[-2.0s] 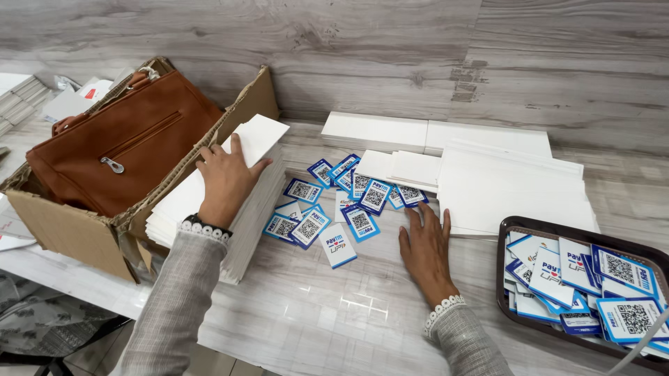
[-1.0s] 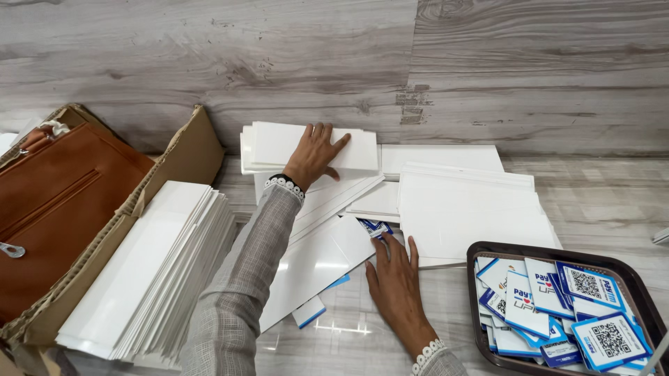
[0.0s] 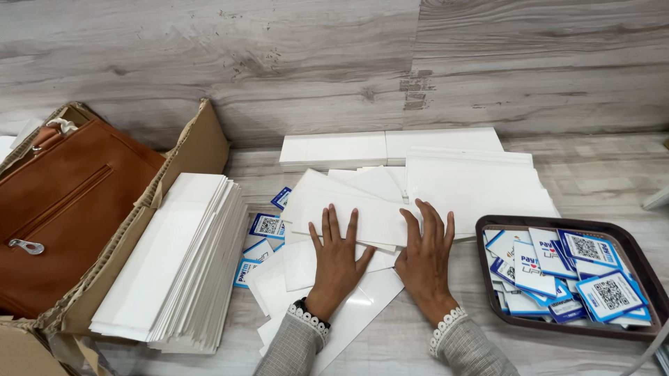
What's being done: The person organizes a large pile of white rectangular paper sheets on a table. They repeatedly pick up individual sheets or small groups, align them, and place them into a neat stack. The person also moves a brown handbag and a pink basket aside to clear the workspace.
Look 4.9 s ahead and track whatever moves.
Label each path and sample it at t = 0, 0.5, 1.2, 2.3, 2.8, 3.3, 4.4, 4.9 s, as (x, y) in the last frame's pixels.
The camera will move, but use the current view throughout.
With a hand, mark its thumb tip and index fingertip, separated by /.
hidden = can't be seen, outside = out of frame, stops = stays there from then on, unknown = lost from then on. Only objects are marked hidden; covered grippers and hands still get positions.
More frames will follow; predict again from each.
brown-pink plastic basket: (570, 276) (570, 276) (570, 276) (570, 276) (570, 276) (570, 276) (572, 264) (585, 266)
large pile of white sheets: (172, 261) (187, 251) (208, 246) (228, 252) (236, 273) (233, 270) (281, 235) (281, 235)
loose batch of white sheets: (350, 214) (353, 224) (356, 227) hidden hidden hidden hidden hidden
left hand: (374, 246)/(353, 209) (257, 226)/(215, 198) (219, 225)/(179, 250) (233, 227)/(205, 248) (282, 223)/(256, 209) (258, 236)/(219, 235) (429, 255)/(384, 220) (425, 257)/(382, 221)
right hand: (412, 249)/(406, 211) (397, 271)/(381, 244) (362, 272)/(365, 245) (366, 267)/(378, 237) (405, 251)/(415, 231) (400, 253)/(411, 232) (490, 286)/(498, 264) (475, 212)/(471, 194)

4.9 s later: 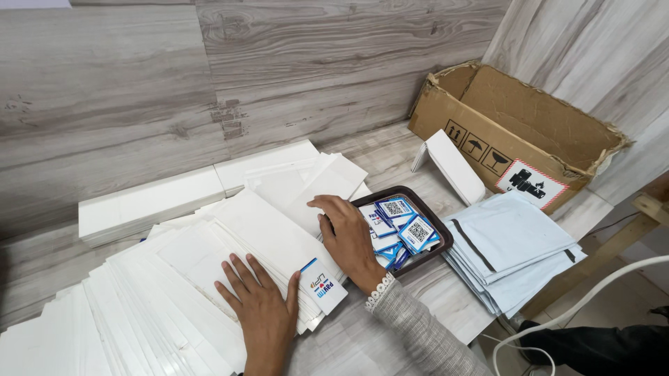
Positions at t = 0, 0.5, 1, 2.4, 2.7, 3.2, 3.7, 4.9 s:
brown-pink plastic basket: (399, 230) (387, 230) (366, 208) (417, 168) (415, 165) (377, 189) stops
left hand: (296, 273)/(246, 257) (299, 277)/(249, 262) (301, 274)/(253, 259) (309, 268)/(262, 253) (315, 269)/(269, 248) (342, 283)/(323, 257) (351, 296)/(326, 264) (270, 262)/(250, 238)
right hand: (321, 218)/(314, 205) (338, 253)/(345, 250) (359, 230)/(363, 224) (440, 209)/(438, 204) (430, 201)/(429, 196) (352, 225)/(359, 197) (329, 216)/(327, 200) (273, 244)/(266, 220)

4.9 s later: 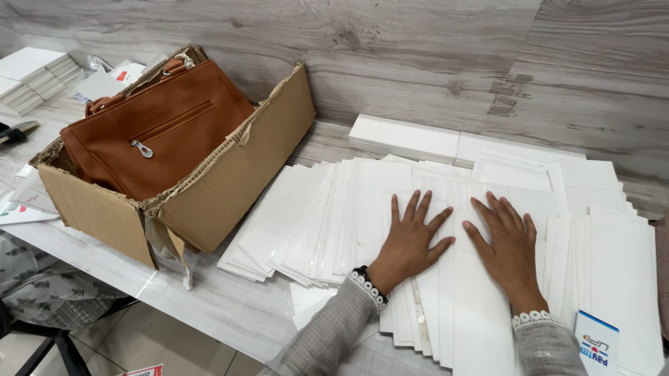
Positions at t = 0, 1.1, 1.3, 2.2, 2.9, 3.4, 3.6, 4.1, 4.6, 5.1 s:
left hand: (453, 240)/(449, 207) (454, 241)/(448, 207) (454, 241)/(448, 207) (453, 241)/(447, 209) (451, 243)/(445, 211) (451, 243)/(446, 213) (450, 241)/(445, 211) (438, 242)/(445, 211) (390, 197)/(397, 188) (378, 204)/(376, 188)
right hand: (466, 226)/(474, 200) (465, 223)/(472, 199) (465, 223)/(472, 200) (514, 217)/(530, 203) (453, 179)/(460, 178) (491, 182)/(501, 175) (488, 194)/(510, 179) (438, 218)/(450, 203) (396, 260)/(410, 214) (442, 229)/(456, 204)

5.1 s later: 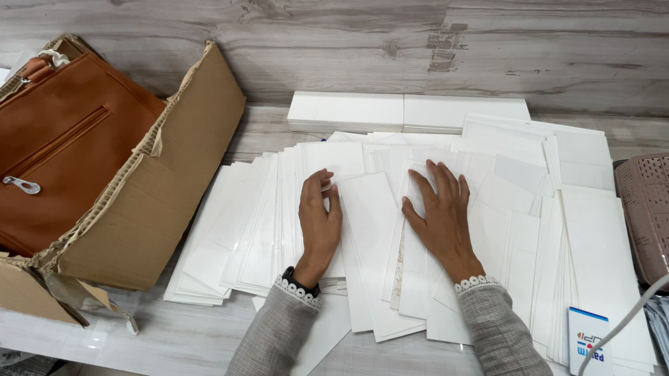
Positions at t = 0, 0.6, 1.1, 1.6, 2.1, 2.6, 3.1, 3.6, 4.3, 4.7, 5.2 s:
small bunch of white sheets: (374, 251) (372, 249) (375, 253) (360, 239) (352, 198) (331, 189) (358, 104) (347, 106) stops
left hand: (334, 189)/(328, 172) (360, 204)/(332, 171) (368, 213)/(356, 193) (342, 196)/(351, 196) (313, 136)/(368, 134) (329, 178)/(331, 153) (394, 136)/(383, 74) (378, 139)/(374, 87) (375, 141)/(373, 93) (372, 165)/(359, 127) (338, 210)/(310, 186)
right hand: (404, 201)/(414, 173) (390, 218)/(392, 201) (390, 215)/(394, 197) (398, 214)/(405, 194) (405, 208)/(406, 194) (405, 208)/(406, 195) (405, 207)/(407, 193) (401, 208)/(405, 193) (400, 208)/(406, 192) (401, 208)/(407, 193) (402, 215)/(405, 195)

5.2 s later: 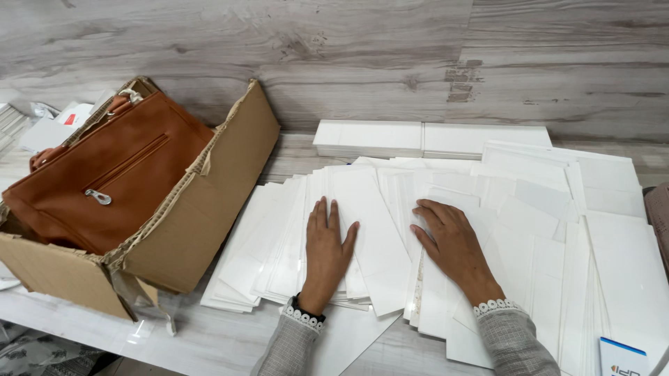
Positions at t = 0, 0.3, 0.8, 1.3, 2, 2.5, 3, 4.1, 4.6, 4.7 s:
fanned bunch of white sheets: (371, 235) (371, 235) (371, 235) (360, 235) (356, 242) (356, 251) (365, 250) (328, 215) (349, 216) (349, 211)
left hand: (356, 223)/(332, 202) (358, 222)/(335, 201) (356, 218)/(339, 203) (349, 218)/(334, 202) (344, 217)/(331, 205) (347, 221)/(337, 205) (358, 234)/(355, 213) (323, 239)/(315, 230) (347, 244)/(335, 231) (349, 243)/(335, 226)
right hand: (414, 230)/(418, 212) (408, 235)/(411, 226) (397, 249)/(400, 228) (390, 254)/(391, 231) (387, 260)/(385, 239) (387, 263)/(384, 240) (389, 262)/(386, 238) (389, 258)/(399, 216) (397, 245)/(432, 191) (397, 244)/(429, 194)

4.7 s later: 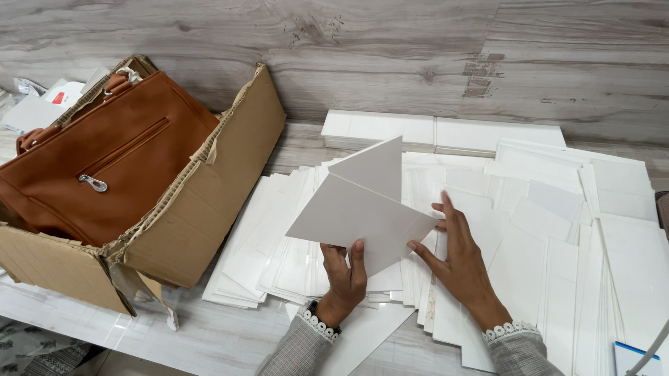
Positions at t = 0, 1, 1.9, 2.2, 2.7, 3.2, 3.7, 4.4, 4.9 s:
fanned bunch of white sheets: (361, 209) (402, 209) (436, 198) (432, 201) (433, 201) (454, 195) (412, 210) (426, 178) (437, 202)
single white sheet: hidden hidden (360, 215) (342, 213) (359, 221) (356, 212) (391, 232) (377, 210) (403, 228)
left hand: (359, 243)/(345, 224) (390, 253)/(378, 234) (376, 251)/(345, 210) (358, 240)/(323, 204) (357, 227)/(328, 193) (336, 208)/(340, 199) (368, 222)/(370, 209) (387, 238)/(347, 205) (378, 248)/(358, 216)
right hand: (410, 246)/(444, 194) (399, 279)/(401, 245) (442, 230)/(437, 215) (440, 230)/(435, 216) (441, 231)/(434, 217) (461, 221)/(452, 215) (413, 254)/(406, 239) (424, 240)/(417, 232) (413, 255)/(422, 264)

